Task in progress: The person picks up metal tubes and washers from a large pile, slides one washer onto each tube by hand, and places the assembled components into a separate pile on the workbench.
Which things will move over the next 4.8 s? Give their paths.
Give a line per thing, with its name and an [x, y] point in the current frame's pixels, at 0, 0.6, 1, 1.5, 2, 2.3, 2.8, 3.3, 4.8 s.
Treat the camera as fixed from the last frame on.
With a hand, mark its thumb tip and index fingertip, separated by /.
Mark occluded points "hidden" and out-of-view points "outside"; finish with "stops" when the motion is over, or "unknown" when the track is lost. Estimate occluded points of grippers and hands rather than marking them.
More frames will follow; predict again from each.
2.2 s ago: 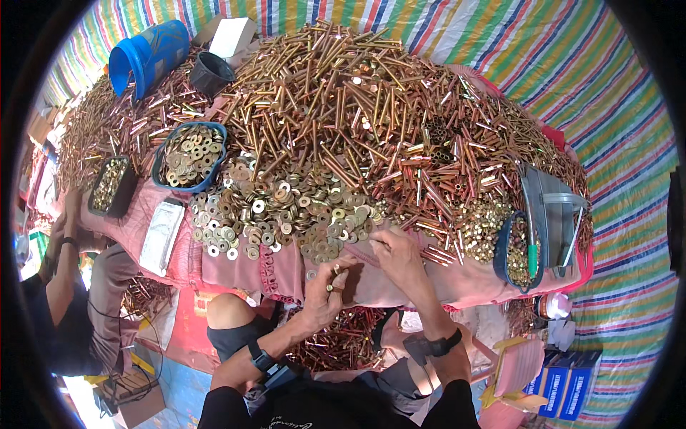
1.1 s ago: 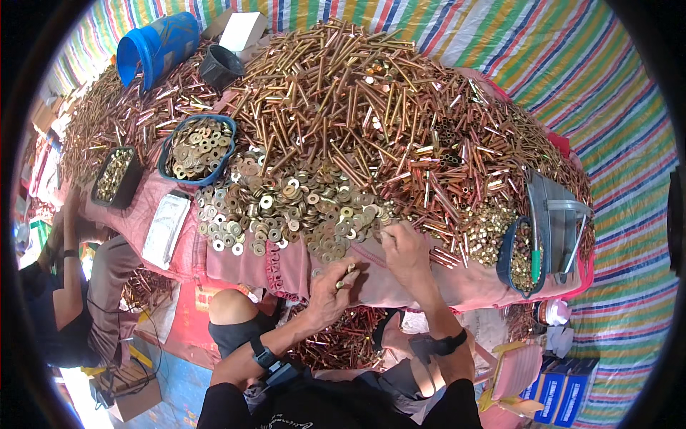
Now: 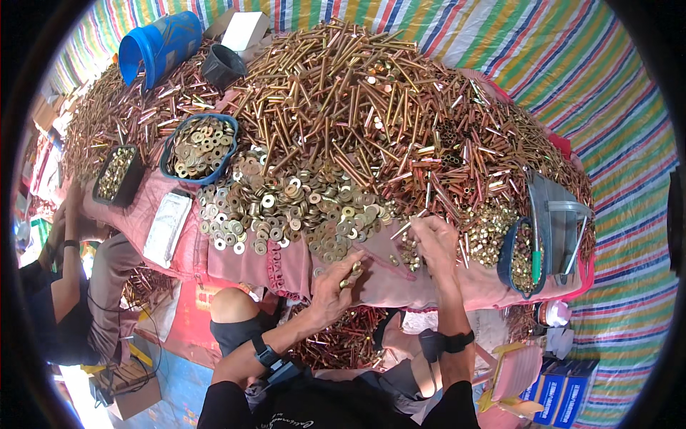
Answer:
small brass nut: hidden hidden [393, 259] [391, 258] [360, 269] [358, 268] [360, 269] stops
left hand: [350, 275]/[361, 251] [345, 283]/[357, 252] [351, 273]/[354, 249] [350, 275]/[354, 247] [345, 284]/[360, 256] [346, 284]/[361, 257] [344, 286]/[361, 265] stops
right hand: [412, 220]/[412, 232] [359, 269]/[367, 264] [412, 251]/[417, 245] [388, 261]/[396, 254] [365, 271]/[360, 259] [363, 270]/[358, 260] [358, 274]/[357, 260] [357, 274]/[361, 265] [356, 280]/[353, 266]

